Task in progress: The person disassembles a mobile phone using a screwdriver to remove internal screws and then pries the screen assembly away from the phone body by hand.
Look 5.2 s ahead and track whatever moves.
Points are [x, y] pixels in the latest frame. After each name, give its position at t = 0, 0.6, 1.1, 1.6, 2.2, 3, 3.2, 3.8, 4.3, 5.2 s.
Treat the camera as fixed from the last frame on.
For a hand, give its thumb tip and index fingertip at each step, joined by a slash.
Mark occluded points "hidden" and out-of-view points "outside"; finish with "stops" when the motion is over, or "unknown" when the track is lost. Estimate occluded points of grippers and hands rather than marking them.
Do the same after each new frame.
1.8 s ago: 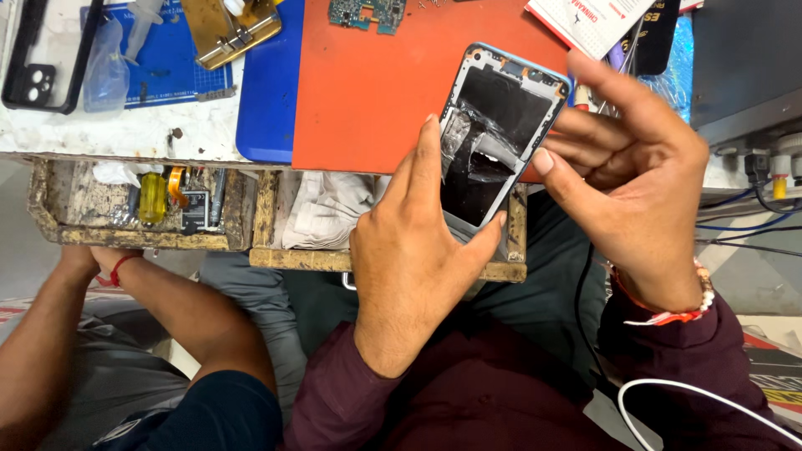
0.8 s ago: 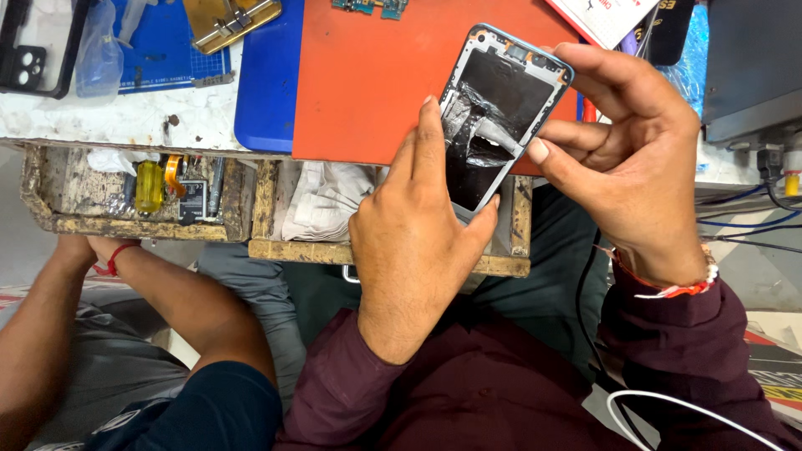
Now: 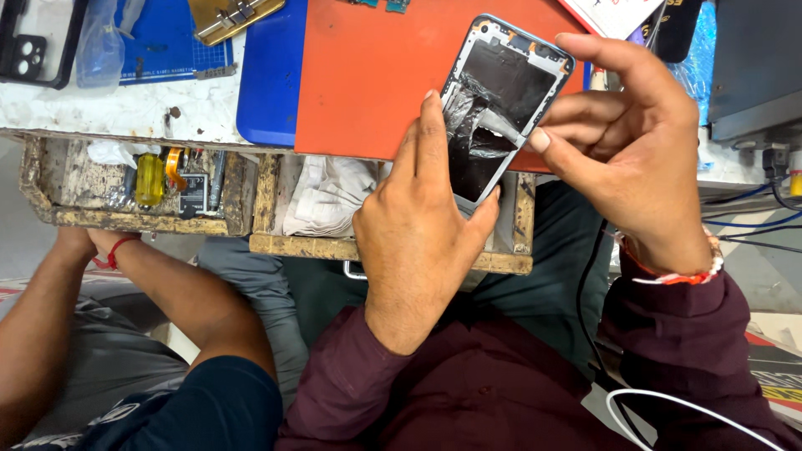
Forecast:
opened smartphone with blue frame: [497, 111] [498, 117] [500, 116] [497, 118] [506, 120] [503, 127] [502, 129] [499, 133] [509, 179] [510, 197]
left hand: [494, 194]/[423, 90] [493, 195]/[425, 93] [492, 195]/[428, 93] [490, 201]/[426, 95] [492, 205]/[436, 92] [485, 209]/[438, 94] [481, 209]/[440, 93] [469, 208]/[439, 91] [506, 256]/[516, 143] [480, 252]/[536, 181]
right hand: [538, 134]/[567, 44] [543, 132]/[574, 49] [556, 104]/[571, 54] [575, 89]/[575, 55] [579, 85]/[581, 61] [590, 108]/[593, 83] [590, 116]/[595, 87] [591, 112]/[584, 93] [576, 119]/[588, 42] [526, 150]/[552, 66]

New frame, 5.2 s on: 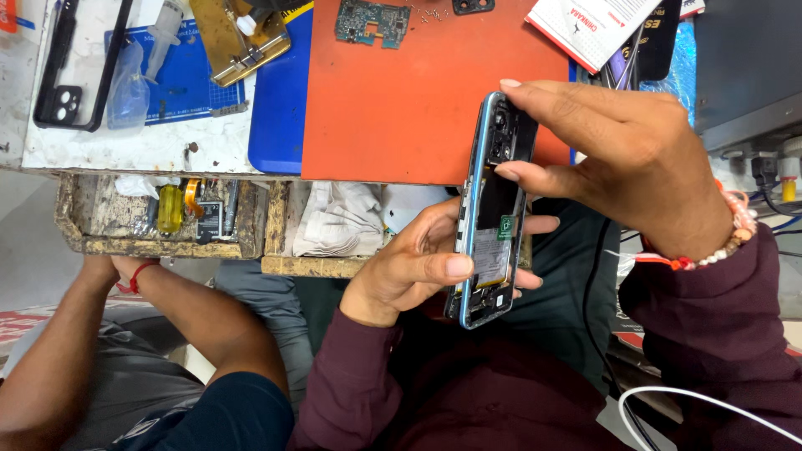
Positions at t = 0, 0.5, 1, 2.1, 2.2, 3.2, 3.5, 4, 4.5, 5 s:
opened smartphone with blue frame: [493, 210] [496, 212] [493, 211] [488, 193] [493, 196] [460, 188] [379, 125] [388, 104] [379, 107] [382, 167]
left hand: [463, 262]/[520, 195] [468, 264]/[525, 200] [464, 265]/[522, 199] [418, 219]/[515, 192] [406, 213]/[515, 197] [530, 212]/[460, 130] [469, 168]/[435, 124] [473, 155]/[440, 115] [473, 165]/[425, 111] [450, 209]/[416, 172]
right hand: [505, 167]/[520, 92] [484, 184]/[513, 94] [479, 172]/[509, 91] [489, 152]/[517, 84] [495, 141]/[521, 83] [493, 143]/[495, 137] [514, 148]/[509, 107] [505, 167]/[499, 100] [503, 165]/[499, 144] [505, 192]/[510, 172]

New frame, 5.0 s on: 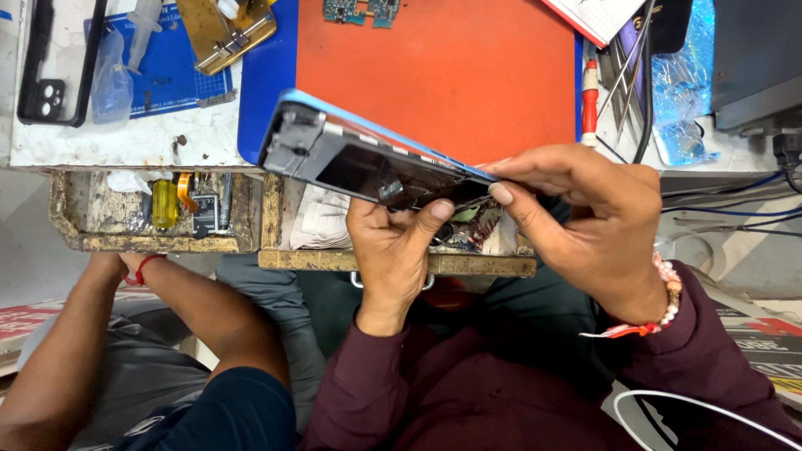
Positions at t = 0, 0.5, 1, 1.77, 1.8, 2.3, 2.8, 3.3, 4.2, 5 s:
opened smartphone with blue frame: [373, 160] [369, 191] [363, 209] [364, 186] [363, 182] [384, 159] [386, 162] [384, 160] [446, 206] [456, 214]
left hand: [446, 203]/[410, 164] [444, 210]/[416, 184] [441, 211]/[420, 192] [437, 211]/[402, 179] [438, 212]/[401, 175] [442, 216]/[413, 170] [444, 218]/[415, 171] [445, 216]/[417, 170] [423, 277]/[459, 226] [421, 275]/[465, 239]
right hand: [502, 186]/[507, 166] [491, 189]/[500, 179] [483, 189]/[494, 180] [492, 189]/[496, 177] [496, 187]/[498, 174] [508, 204]/[493, 189] [507, 214]/[489, 193] [500, 202]/[486, 191] [480, 297]/[465, 288] [468, 298]/[459, 303]

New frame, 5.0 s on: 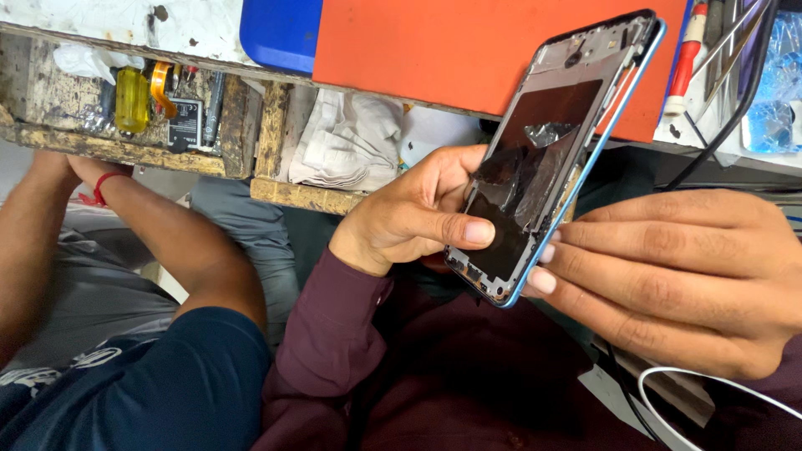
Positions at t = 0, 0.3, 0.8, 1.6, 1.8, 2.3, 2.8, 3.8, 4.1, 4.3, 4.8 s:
opened smartphone with blue frame: [545, 160] [547, 160] [547, 161] [550, 172] [554, 170] [554, 174] [555, 173] [553, 170] [482, 94] [466, 83] [465, 83]
left hand: [483, 229]/[530, 193] [482, 230]/[531, 192] [486, 234]/[531, 188] [494, 237]/[533, 187] [495, 236]/[537, 187] [497, 241]/[536, 194] [496, 239]/[537, 187] [500, 243]/[537, 181] [507, 185]/[492, 120] [504, 170]/[481, 114] [500, 170]/[479, 115]
right hand: [549, 265]/[541, 270] [545, 274]/[534, 278] [537, 272]/[539, 269] [587, 304]/[555, 288] [580, 279]/[556, 290] [570, 278]/[554, 295] [570, 278]/[557, 296] [608, 272]/[571, 253] [601, 185]/[598, 142] [593, 161]/[592, 138] [584, 168]/[584, 143]

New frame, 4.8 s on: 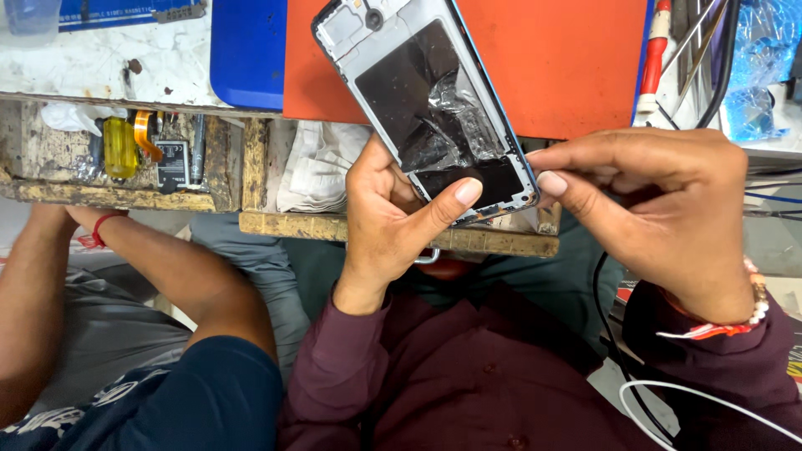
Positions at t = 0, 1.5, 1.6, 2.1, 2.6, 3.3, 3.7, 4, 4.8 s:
opened smartphone with blue frame: [426, 103] [420, 104] [421, 102] [425, 103] [430, 106] [439, 112] [444, 113] [449, 115] [421, 93]
left hand: [469, 185]/[445, 131] [470, 183]/[440, 131] [472, 184]/[445, 135] [475, 183]/[446, 134] [479, 188]/[451, 143] [483, 195]/[459, 149] [487, 196]/[462, 155] [489, 204]/[465, 155] [475, 181]/[447, 138]
right hand: [553, 176]/[549, 151] [540, 157]/[538, 127] [539, 161]/[535, 133] [543, 159]/[537, 134] [555, 157]/[554, 109] [556, 176]/[557, 133] [557, 187]/[563, 144] [554, 197]/[568, 166] [538, 161]/[532, 128]

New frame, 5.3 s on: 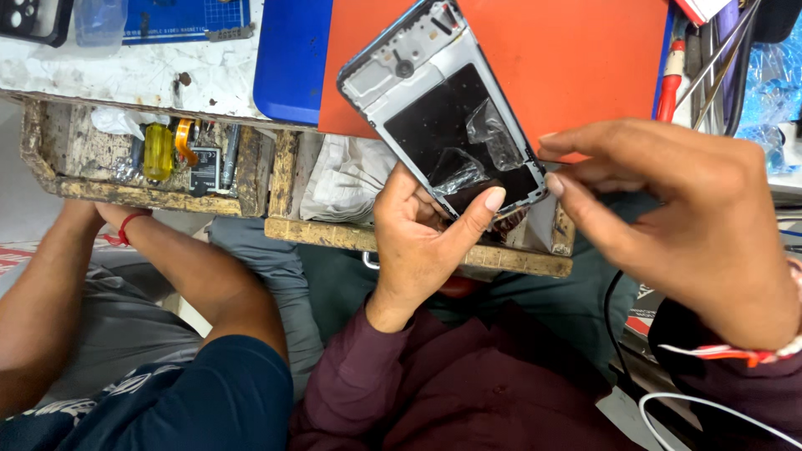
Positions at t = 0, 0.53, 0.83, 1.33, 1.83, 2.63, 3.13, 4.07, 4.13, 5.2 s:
opened smartphone with blue frame: [444, 115] [458, 115] [432, 116] [429, 114] [429, 120] [411, 113] [409, 111] [403, 112] [401, 114] [384, 160]
small SIM card tray: hidden hidden hidden hidden hidden hidden [522, 162] [556, 30] stops
left hand: [495, 197]/[468, 154] [502, 202]/[474, 150] [496, 191]/[452, 138] [493, 190]/[446, 136] [496, 190]/[453, 138] [483, 179]/[433, 140] [483, 178]/[431, 136] [477, 188]/[427, 131] [475, 192]/[428, 132] [439, 237]/[424, 186]
right hand: [562, 183]/[562, 145] [554, 184]/[560, 155] [531, 189]/[535, 156] [541, 189]/[536, 163] [542, 196]/[543, 166] [531, 173]/[526, 171] [537, 161]/[522, 150] [558, 110]/[553, 67] [541, 178]/[538, 117] [461, 260]/[487, 232]

